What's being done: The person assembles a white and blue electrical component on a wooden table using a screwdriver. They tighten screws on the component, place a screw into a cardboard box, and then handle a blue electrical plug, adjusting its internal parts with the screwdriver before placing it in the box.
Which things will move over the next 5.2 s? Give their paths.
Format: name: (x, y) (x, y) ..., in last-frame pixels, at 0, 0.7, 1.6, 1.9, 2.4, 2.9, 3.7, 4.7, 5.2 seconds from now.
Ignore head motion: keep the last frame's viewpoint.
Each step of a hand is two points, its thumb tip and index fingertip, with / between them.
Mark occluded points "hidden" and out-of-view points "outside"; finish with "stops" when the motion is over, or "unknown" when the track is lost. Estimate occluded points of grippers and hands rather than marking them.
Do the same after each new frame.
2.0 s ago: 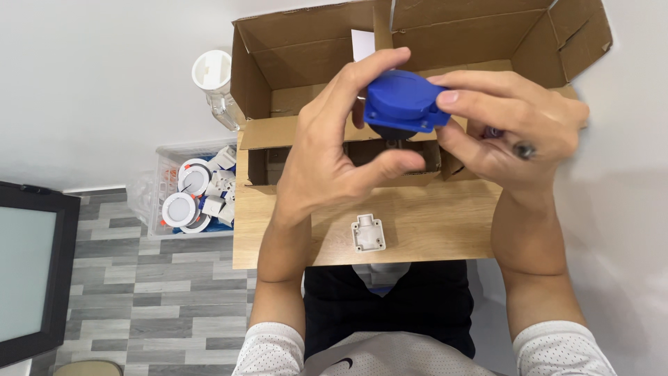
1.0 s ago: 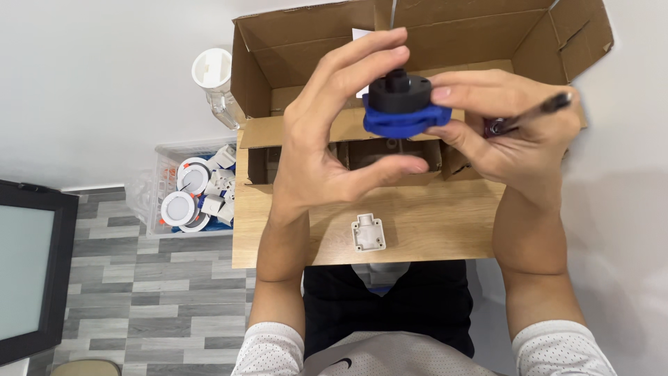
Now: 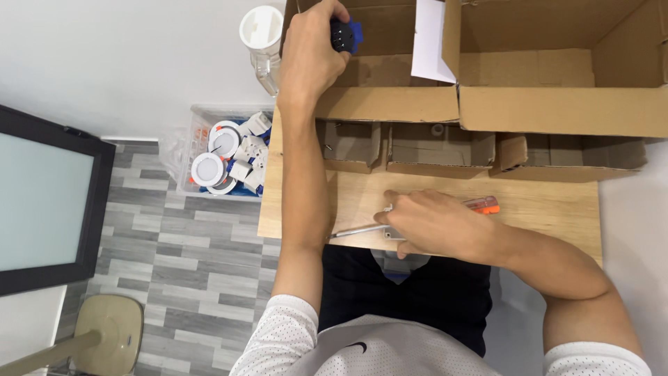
blue and black socket insert: (347, 37) (382, 87) (382, 87) hidden hidden hidden hidden hidden hidden
white plastic socket housing: (392, 228) (413, 184) (459, 219) (411, 242) (392, 248) (390, 246) (391, 244) (391, 218) (391, 218)
metal screwdriver shaft: (367, 229) (416, 182) (578, 199) (489, 244) (446, 310) (448, 329) (460, 311) (562, 299) (520, 275)
orange screwdriver handle: (481, 207) hidden (577, 227) (490, 271) (440, 352) (436, 364) (435, 336) (386, 288) (372, 231)
left hand: (337, 54)/(345, 23) (411, 40)/(373, 42) (440, 243)/(464, 174) (419, 266)/(411, 212) (407, 255)/(388, 223) (409, 258)/(376, 223) (404, 256)/(386, 222) (408, 291)/(396, 274) (417, 250)/(379, 195)
right hand: (402, 256)/(387, 222) (438, 210)/(406, 159) (527, 217)/(520, 177) (486, 254)/(460, 254) (441, 324)/(422, 329) (439, 343)/(421, 346) (447, 322)/(428, 328) (568, 309)/(576, 300) (508, 273)/(510, 266)

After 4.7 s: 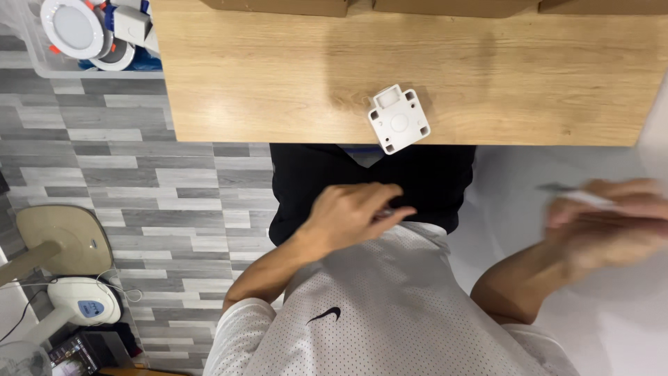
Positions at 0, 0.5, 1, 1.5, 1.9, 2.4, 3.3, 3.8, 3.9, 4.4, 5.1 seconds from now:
white plastic socket housing: (398, 120) (398, 120) (409, 144) (411, 154) stops
metal screwdriver shaft: (590, 200) (580, 195) (542, 193) (526, 196) (525, 200) (530, 201) (533, 191) (531, 193) stops
orange screwdriver handle: (384, 213) (369, 145) (378, 153) (380, 162) stops
left hand: (414, 215)/(398, 194) (438, 170)/(383, 79) (421, 161)/(404, 100) (423, 164)/(411, 112) stops
right hand: (593, 210)/(610, 203) (564, 195)/(561, 178) (493, 173)/(497, 168) (474, 176)/(488, 170) (471, 177)/(485, 172) (476, 177)/(488, 172) (480, 173)/(488, 165) (471, 172)/(482, 166) stops

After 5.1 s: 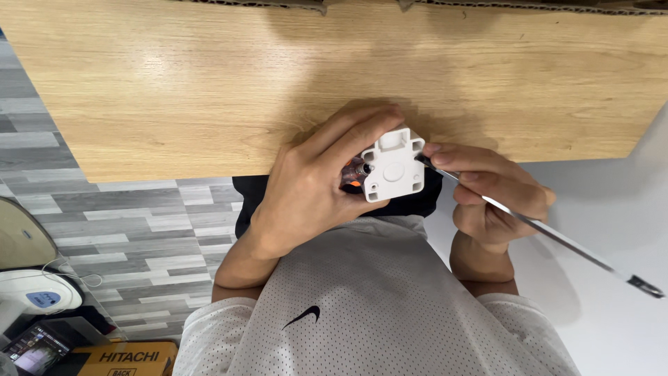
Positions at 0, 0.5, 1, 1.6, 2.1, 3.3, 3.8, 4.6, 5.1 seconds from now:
metal screwdriver shaft: (539, 226) (545, 228) (509, 253) (486, 262) (455, 262) (447, 258) (451, 257) (459, 258) (462, 258)
right hand: (466, 193)/(473, 177) (473, 196)/(474, 180) (456, 212)/(462, 193) (427, 228)/(436, 211) (405, 220)/(409, 210) (404, 217)/(409, 208) (404, 216)/(409, 204) (406, 213)/(410, 200) (409, 215)/(408, 196)

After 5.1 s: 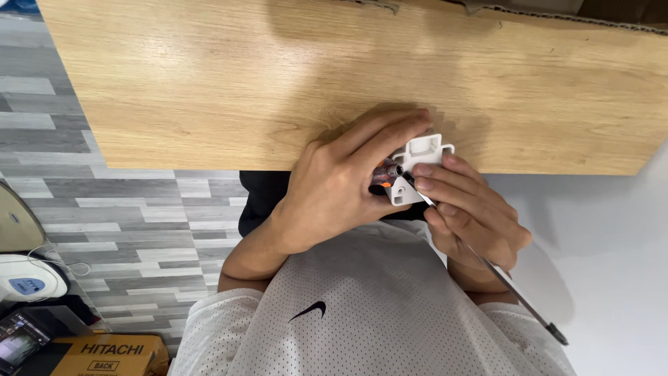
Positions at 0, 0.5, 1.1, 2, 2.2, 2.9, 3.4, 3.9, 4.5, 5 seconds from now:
metal screwdriver shaft: (483, 258) (545, 221) (536, 166) (534, 156) (532, 158) (534, 157) (538, 154) (540, 156) (547, 169) (537, 207)
right hand: (431, 213)/(432, 195) (474, 203)/(482, 194) (469, 168)/(469, 165) (459, 156)/(468, 155) (458, 164)/(464, 159) (453, 160)/(463, 158) (456, 160)/(464, 157) (458, 165)/(462, 156) (465, 171)/(474, 163) (455, 190)/(460, 181)

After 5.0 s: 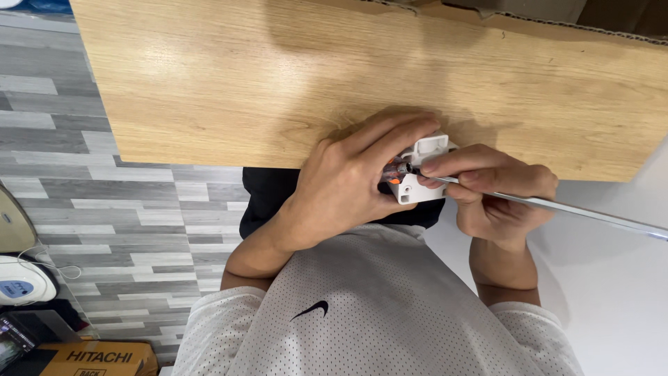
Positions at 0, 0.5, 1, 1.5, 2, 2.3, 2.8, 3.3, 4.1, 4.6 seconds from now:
white plastic socket housing: (423, 169) (421, 170) (425, 170) (426, 168) (426, 167) (426, 168) (428, 168) (427, 167) (427, 151) (440, 139)
metal screwdriver shaft: (539, 202) (539, 201) (541, 214) (534, 249) (529, 253) (532, 255) (532, 254) (536, 251) (577, 200) (585, 153)
orange screwdriver handle: (395, 172) (393, 171) (394, 170) (395, 170) (395, 170) (395, 171) (397, 170) (395, 169) (392, 146) (383, 131)
left hand: (438, 189)/(433, 124) (434, 188)/(431, 126) (436, 188)/(432, 126) (430, 186)/(432, 127) (428, 187)/(432, 126) (429, 190)/(430, 127) (430, 188)/(433, 128) (434, 194)/(433, 128) (425, 174)/(441, 110) (433, 180)/(453, 86)
right hand: (460, 185)/(465, 177) (455, 184)/(461, 177) (468, 198)/(483, 190) (450, 201)/(460, 211) (442, 198)/(453, 210) (444, 202)/(457, 215) (444, 199)/(456, 212) (454, 193)/(460, 205) (495, 188)/(508, 179) (550, 160)/(506, 160)

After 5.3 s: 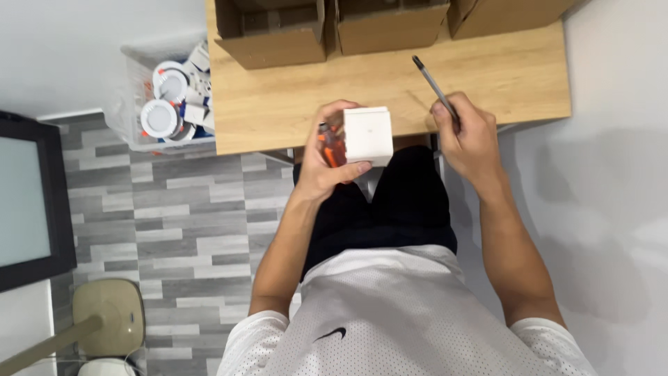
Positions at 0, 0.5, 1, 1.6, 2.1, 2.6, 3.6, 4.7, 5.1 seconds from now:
white plastic socket housing: (367, 136) outside outside hidden hidden hidden hidden hidden hidden
metal screwdriver shaft: (435, 89) (414, 64) (412, 65) (425, 62) (473, 119) (465, 149) (426, 199) (383, 103) (376, 106)
orange screwdriver handle: (330, 145) outside (334, 17) (334, 75) (351, 161) (348, 180) (363, 219) (347, 98) (329, 102)
left hand: (362, 161)/(345, 103) outside outside (354, 75)/(359, 58) (381, 165)/(375, 143) (376, 185)/(374, 166) (372, 221)/(383, 215) (360, 110)/(357, 88) (342, 107)/(331, 76)
right hand: (437, 102)/(435, 113) (420, 78)/(430, 86) (420, 79)/(425, 85) (430, 76)/(429, 76) (449, 112)/(435, 112) (435, 146)/(422, 146) (391, 204)/(385, 200) (436, 62)/(438, 66) (448, 62)/(451, 69)

